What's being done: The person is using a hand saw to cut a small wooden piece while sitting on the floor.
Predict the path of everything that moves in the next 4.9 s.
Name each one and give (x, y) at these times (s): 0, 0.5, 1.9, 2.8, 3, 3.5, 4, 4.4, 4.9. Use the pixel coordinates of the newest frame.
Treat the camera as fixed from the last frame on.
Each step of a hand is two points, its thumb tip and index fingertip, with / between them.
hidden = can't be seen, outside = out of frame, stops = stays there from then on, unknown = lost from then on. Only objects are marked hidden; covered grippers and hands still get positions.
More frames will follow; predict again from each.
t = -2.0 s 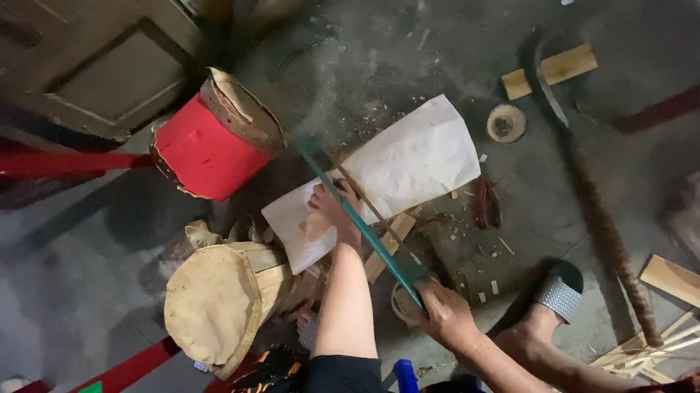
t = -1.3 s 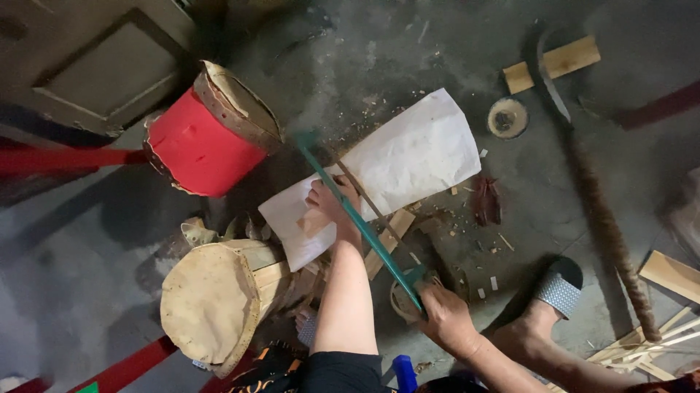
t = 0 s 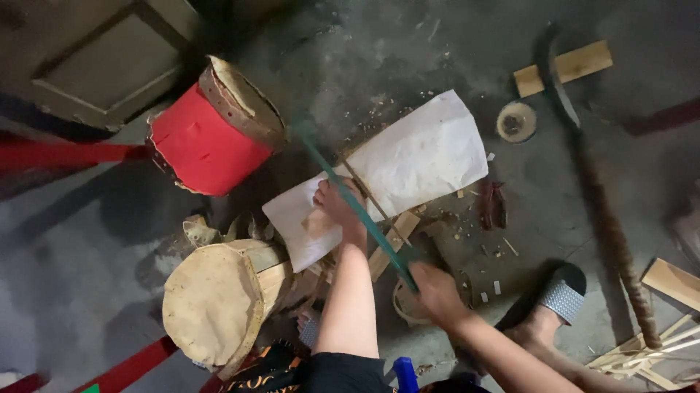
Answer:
green hacksaw: (354, 204) (345, 192) (356, 210) (365, 216) (334, 177) (333, 178) (337, 180) (334, 177) (339, 182)
right hand: (407, 288)/(413, 278) (391, 274)/(396, 260) (401, 290)/(409, 287) (415, 297)/(419, 283) (377, 247)/(385, 245) (378, 247)/(386, 245) (383, 246)/(388, 236) (383, 248)/(386, 238) (385, 248)/(393, 245)

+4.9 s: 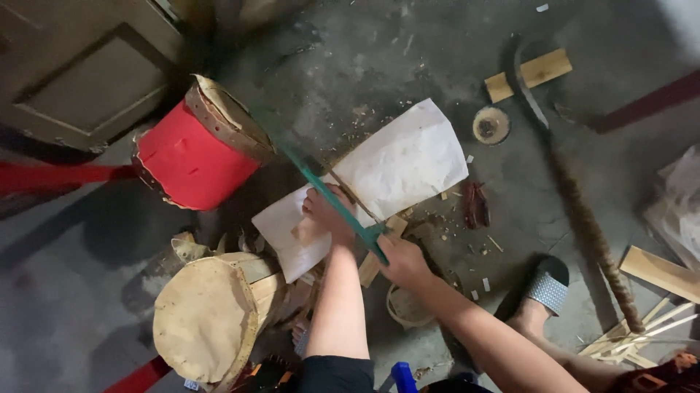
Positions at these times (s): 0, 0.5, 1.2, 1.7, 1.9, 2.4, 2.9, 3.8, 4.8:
green hacksaw: (325, 191) (329, 196) (345, 212) (401, 223) (430, 223) (421, 235) (369, 244) (387, 239) (355, 233)
small flat wooden piece: (310, 227) (308, 227) (310, 227) (315, 221) (318, 217) (327, 210) (315, 220) (309, 220) (308, 236)
left hand: (328, 187)/(328, 195) (326, 187)/(327, 194) (327, 189)/(329, 192) (326, 184)/(331, 189) (343, 197)/(334, 189) (325, 213)/(324, 209) (330, 212)/(332, 206) (347, 211)/(326, 193) (328, 196)/(324, 197)
right hand: (374, 254)/(381, 251) (375, 262)/(381, 253) (393, 279)/(400, 279) (426, 283)/(430, 288) (451, 290)/(466, 304) (442, 303)/(444, 300) (414, 321)/(422, 319) (431, 316)/(442, 323) (401, 306)/(415, 304)

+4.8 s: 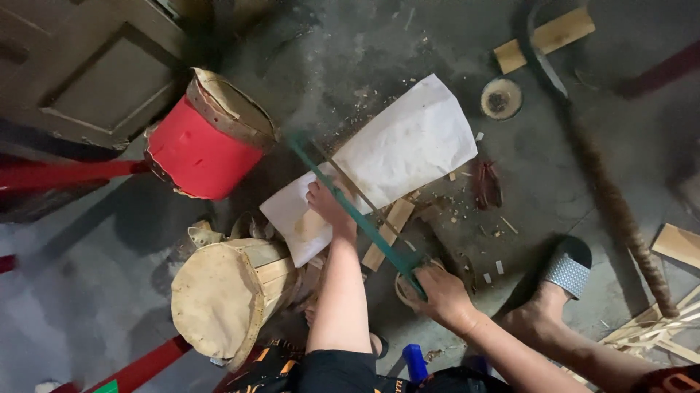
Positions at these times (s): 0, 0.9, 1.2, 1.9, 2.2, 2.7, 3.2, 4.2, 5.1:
green hacksaw: (357, 216) (353, 225) (354, 224) (324, 191) (357, 221) (350, 211) (345, 208) (335, 198) (343, 206)
right hand: (403, 287)/(418, 286) (418, 308)/(423, 294) (411, 303)/(413, 281) (378, 258)/(380, 243) (410, 295)/(416, 285) (401, 286)/(408, 276) (398, 277)/(409, 280) (381, 262)/(390, 254) (392, 273)/(403, 273)

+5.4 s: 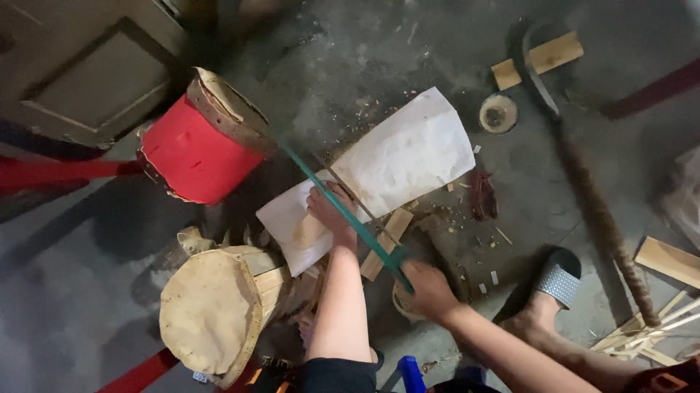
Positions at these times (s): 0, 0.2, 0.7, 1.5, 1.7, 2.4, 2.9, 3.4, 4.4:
green hacksaw: (347, 214) (334, 199) (327, 192) (353, 216) (318, 187) (354, 217) (347, 208) (331, 197) (314, 182)
right hand: (398, 285)/(403, 274) (382, 267)/(387, 259) (376, 257)/(382, 251) (401, 296)/(411, 281) (367, 256)/(377, 251) (402, 292)/(413, 285) (394, 284)/(405, 278) (378, 265)/(384, 264) (365, 256)/(372, 245)

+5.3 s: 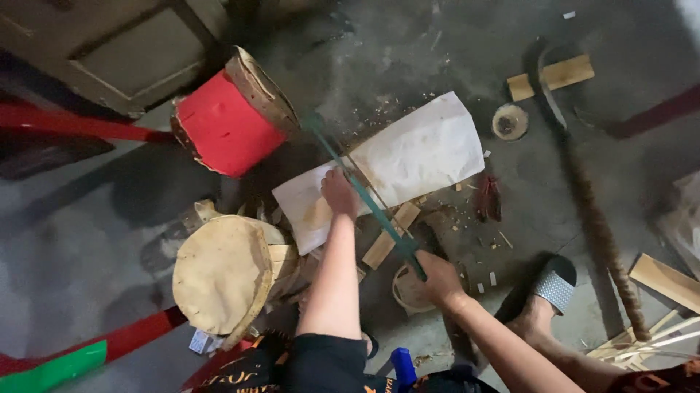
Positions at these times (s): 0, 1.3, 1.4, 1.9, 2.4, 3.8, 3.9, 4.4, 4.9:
green hacksaw: (369, 201) (391, 202) (393, 199) (400, 199) (397, 202) (363, 206) (361, 207) (351, 208) (349, 213)
left hand: (347, 176)/(343, 177) outside outside outside outside (347, 205)/(339, 187) (338, 179)/(336, 181) (333, 173)/(321, 164) (330, 171)/(315, 158)
right hand: (409, 276)/(413, 259) (418, 264)/(428, 262) (422, 262)/(430, 259) (427, 261)/(431, 255) (417, 255)/(425, 245) (398, 273)/(405, 274) (398, 275)/(407, 279) (394, 285)/(398, 283) (390, 285)/(398, 282)

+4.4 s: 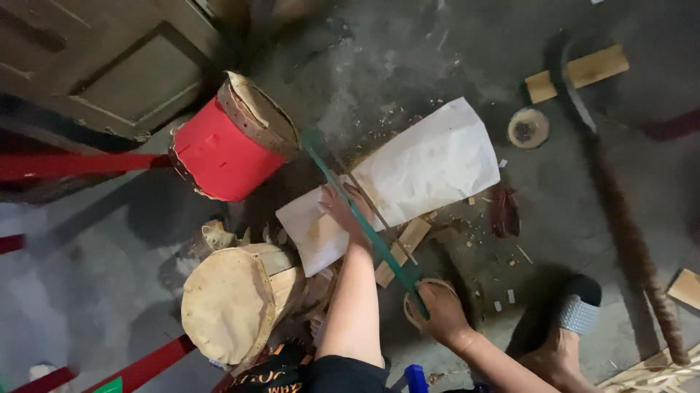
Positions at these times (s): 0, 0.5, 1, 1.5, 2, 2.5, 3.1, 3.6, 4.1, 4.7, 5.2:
green hacksaw: (364, 224) (362, 229) (356, 210) (359, 216) (351, 204) (370, 229) (368, 233) (360, 228) (372, 233) (363, 224) (357, 223)
left hand: (345, 186)/(332, 177) (341, 185)/(325, 173) (347, 183)/(340, 183) (342, 184)/(334, 184) (344, 187)/(351, 193) (352, 208)/(342, 188) (351, 208)/(326, 196) (327, 223)/(338, 192) (343, 198)/(343, 195) (350, 199)/(325, 189) (346, 193)/(328, 186)
right hand: (410, 304)/(415, 302) (406, 305)/(414, 302) (392, 283)/(399, 266) (400, 293)/(407, 277) (392, 270)/(395, 257) (411, 305)/(422, 298) (413, 307)/(417, 301) (412, 300)/(420, 301) (417, 315)/(429, 306) (411, 300)/(422, 302) (415, 303)/(420, 294)

